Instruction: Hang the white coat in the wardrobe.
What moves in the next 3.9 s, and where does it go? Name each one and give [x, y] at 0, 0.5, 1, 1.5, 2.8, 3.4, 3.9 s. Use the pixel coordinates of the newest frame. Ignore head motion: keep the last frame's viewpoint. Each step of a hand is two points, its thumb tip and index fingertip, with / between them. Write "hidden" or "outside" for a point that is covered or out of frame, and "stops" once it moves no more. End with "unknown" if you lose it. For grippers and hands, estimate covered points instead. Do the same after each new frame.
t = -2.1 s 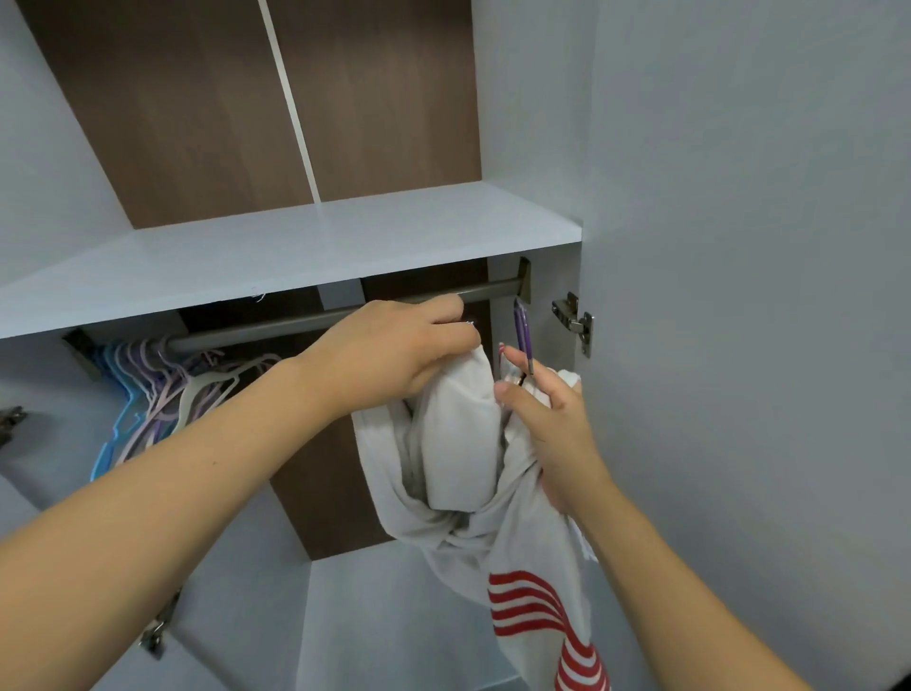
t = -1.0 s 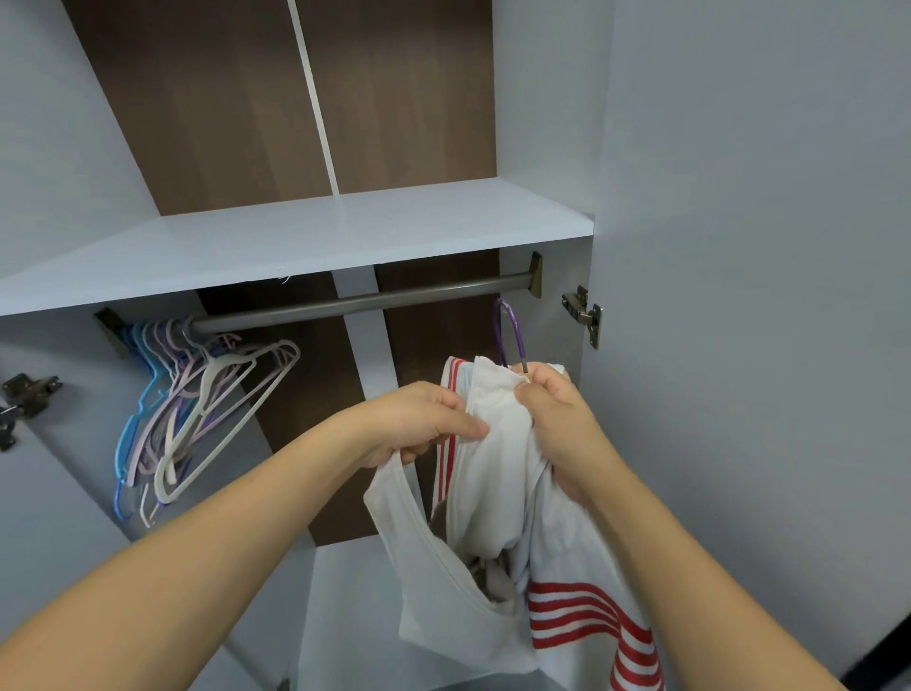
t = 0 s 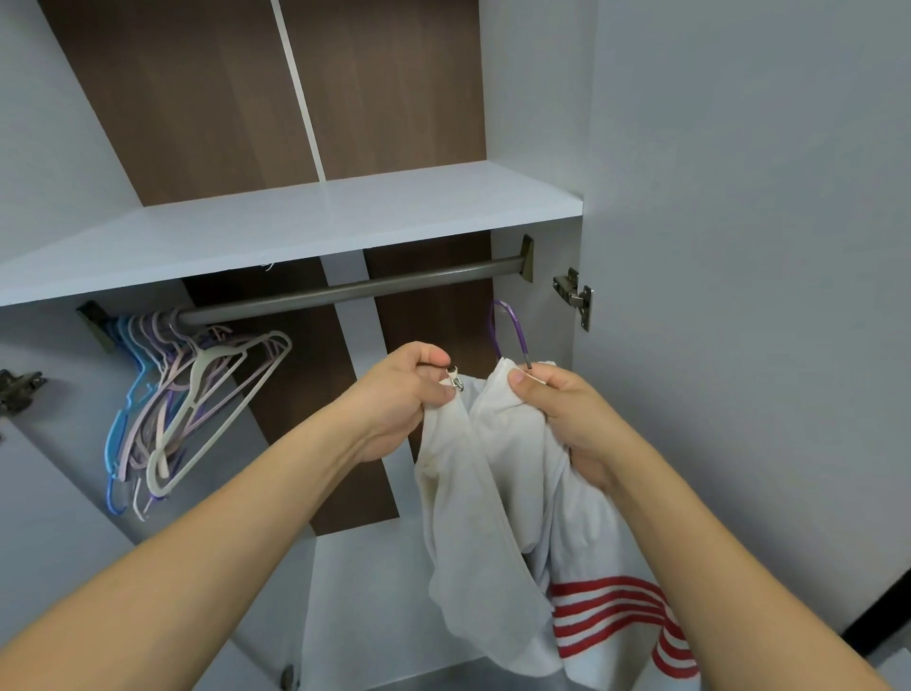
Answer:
white coat with red stripes: [538, 530] [544, 539] [546, 537] [550, 540] stops
purple hanger: [522, 353] [496, 377] [504, 372] [506, 373] [505, 370] [508, 371] [515, 369]
left hand: [450, 402]/[455, 366] [452, 390]/[462, 373] [452, 382]/[466, 367] [460, 385]/[474, 370] [493, 418]/[496, 390] [488, 403]/[509, 401] [487, 422]/[483, 424]
right hand: [506, 373]/[493, 386] [482, 416]/[498, 437] [484, 410]/[487, 427] [484, 410]/[485, 426] [491, 409]/[482, 422] [497, 417]/[485, 421] [502, 411]/[490, 418]

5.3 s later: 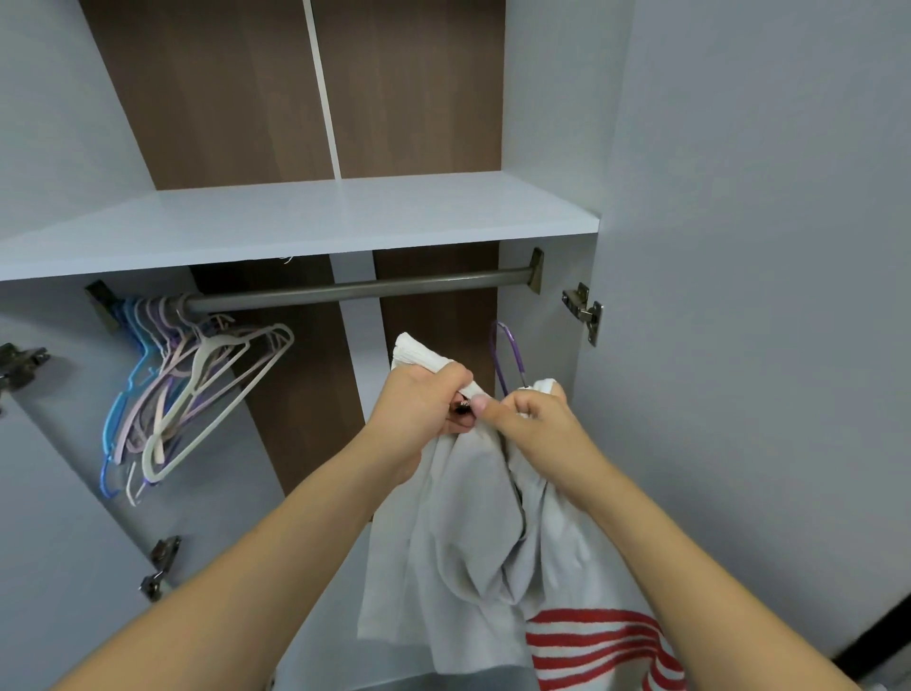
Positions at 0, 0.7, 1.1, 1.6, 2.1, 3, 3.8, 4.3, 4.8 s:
white coat with red stripes: [505, 549] [496, 546] [462, 490] [483, 481] [495, 488] [466, 491] [418, 482] [400, 467] [433, 495]
purple hanger: [517, 370] [504, 361] [523, 324] [498, 287] [527, 287] [481, 303] [480, 314] [460, 286] [429, 285]
left hand: [461, 376]/[467, 395] [418, 378]/[430, 404] [349, 404]/[357, 418] [439, 404]/[419, 412] [432, 454]/[403, 476] [399, 371]/[405, 366] [380, 344]/[370, 347] [359, 344]/[346, 339] [427, 360]/[410, 386]
right hand: [471, 394]/[505, 437] [493, 397]/[488, 420] [513, 354]/[516, 375] [493, 311]/[498, 341] [524, 328]/[525, 343] [462, 347]/[457, 364] [494, 373]/[492, 360] [435, 326]/[429, 345] [416, 321]/[420, 341]

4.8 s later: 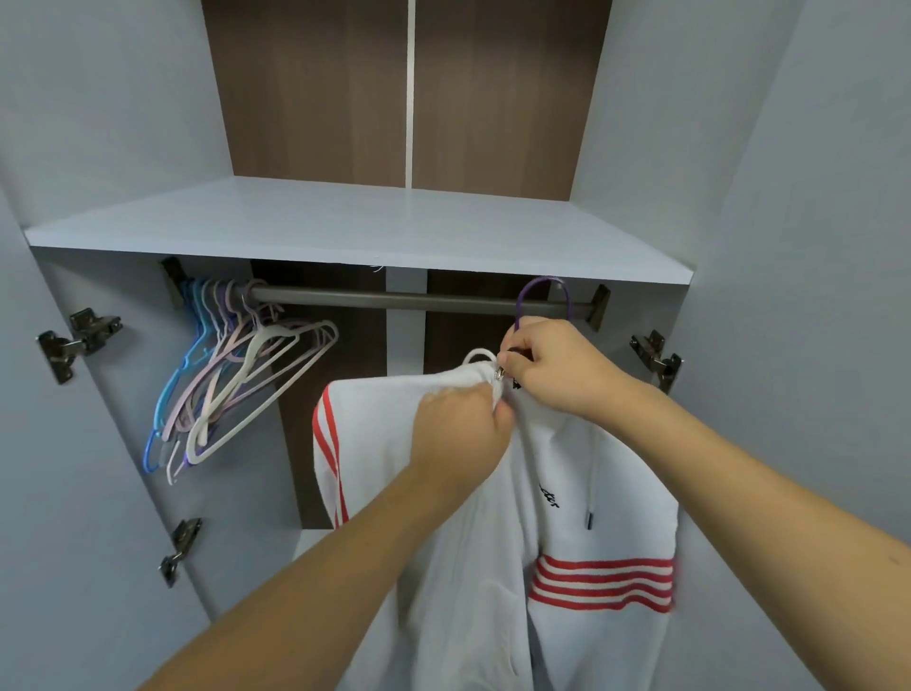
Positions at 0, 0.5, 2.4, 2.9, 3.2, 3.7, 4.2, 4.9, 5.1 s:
white coat with red stripes: [498, 534] [520, 536] [487, 394] [509, 420] [536, 466] [544, 468] [539, 469] [533, 508] [533, 508]
purple hanger: [521, 316] [540, 376] [511, 332] [538, 344] [560, 351] [559, 347] [555, 351] [557, 344] [557, 344]
left hand: [505, 390]/[483, 415] [515, 469]/[474, 476] [501, 397]/[493, 391] [541, 414]/[534, 404] [569, 422]/[551, 416] [597, 423]/[564, 411] [595, 427]/[566, 407] [523, 411]/[516, 386] [523, 437]/[522, 399]
right hand: [502, 350]/[502, 371] [527, 345]/[517, 360] [504, 332]/[497, 331] [542, 358]/[536, 356] [561, 357]/[558, 354] [564, 350]/[561, 347] [565, 368]/[568, 361] [611, 453]/[616, 431] [619, 505]/[636, 461]

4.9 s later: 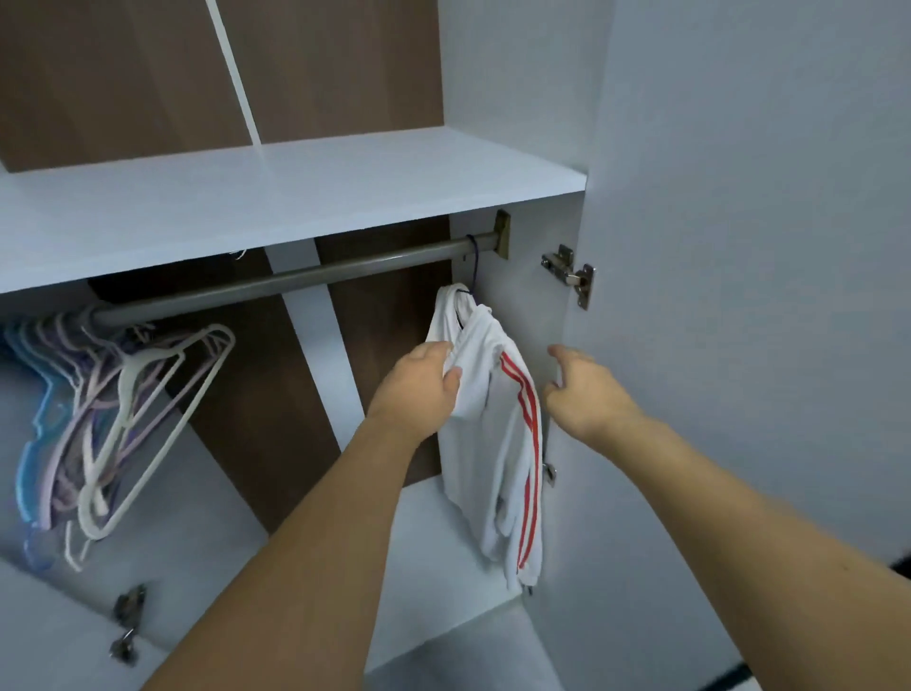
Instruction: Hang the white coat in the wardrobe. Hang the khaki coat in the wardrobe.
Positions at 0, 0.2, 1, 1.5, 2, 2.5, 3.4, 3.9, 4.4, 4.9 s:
left hand: [456, 367]/[443, 343] [463, 396]/[452, 357] outside outside unknown
right hand: [551, 384]/[551, 360] [572, 436]/[577, 386] outside unknown

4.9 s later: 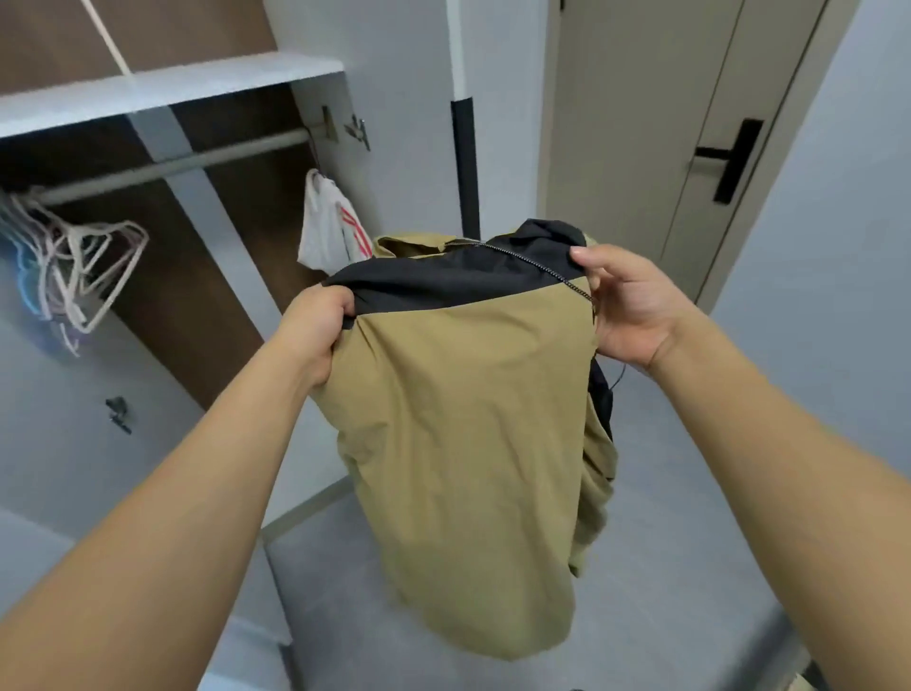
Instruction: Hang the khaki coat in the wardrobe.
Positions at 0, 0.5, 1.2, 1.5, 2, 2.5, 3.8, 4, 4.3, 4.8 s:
khaki and black coat: [470, 420] [326, 406] [266, 360] [284, 357] [253, 375] [236, 385] [205, 414] [246, 389] [299, 351] [295, 329]
left hand: [350, 319]/[350, 304] [275, 331]/[245, 313] [99, 277]/[90, 265] [186, 278]/[193, 288] [69, 222]/[98, 172] [58, 217]/[63, 222] [50, 299]/[101, 278] [159, 265]/[178, 251] [228, 255]/[252, 265] [231, 251]/[250, 238]
right hand: [562, 253]/[549, 247] [296, 198]/[289, 195] [164, 141]/[189, 145] [167, 121]/[201, 134] [274, 251]/[275, 187] [289, 278]/[316, 206] [219, 219]/[196, 228] [216, 226]/[198, 237] [263, 204]/[253, 224] [300, 197]/[297, 214]

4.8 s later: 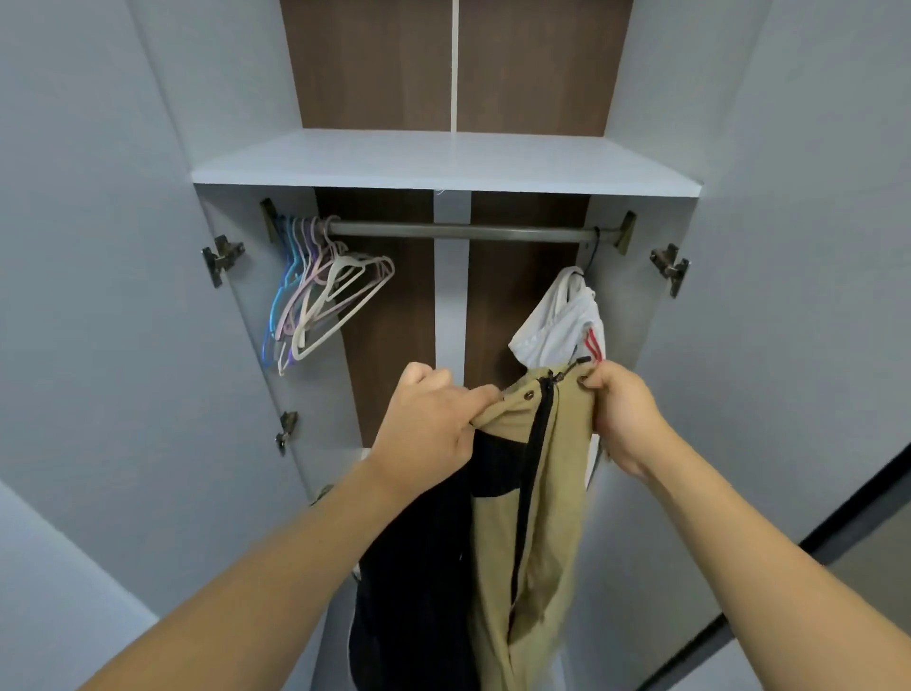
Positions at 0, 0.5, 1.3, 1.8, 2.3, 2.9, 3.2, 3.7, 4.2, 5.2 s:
khaki and black coat: [481, 527] [445, 450] [467, 409] [424, 377] [404, 374] [444, 400] [470, 426] [460, 425] [419, 413] [444, 422]
white hanger: [339, 293] [339, 293] [339, 293] [354, 278] [351, 286] [363, 311] [376, 341] [403, 357] [404, 334] [443, 313]
left hand: [462, 412]/[492, 404] [438, 376]/[455, 373] [327, 307]/[309, 292] [316, 299]/[315, 281] [337, 289]/[341, 290] [355, 300]/[352, 312] [368, 315]/[356, 335] [400, 340]/[392, 350] [392, 325]/[386, 339] [347, 337]/[364, 326]
right hand: [579, 371]/[562, 385] [525, 399]/[522, 411] [457, 299]/[459, 322] [453, 288]/[455, 301] [429, 278]/[436, 300] [444, 301]/[456, 320] [467, 323]/[475, 342] [431, 304]/[425, 319] [423, 273]/[414, 293] [483, 288]/[472, 299]

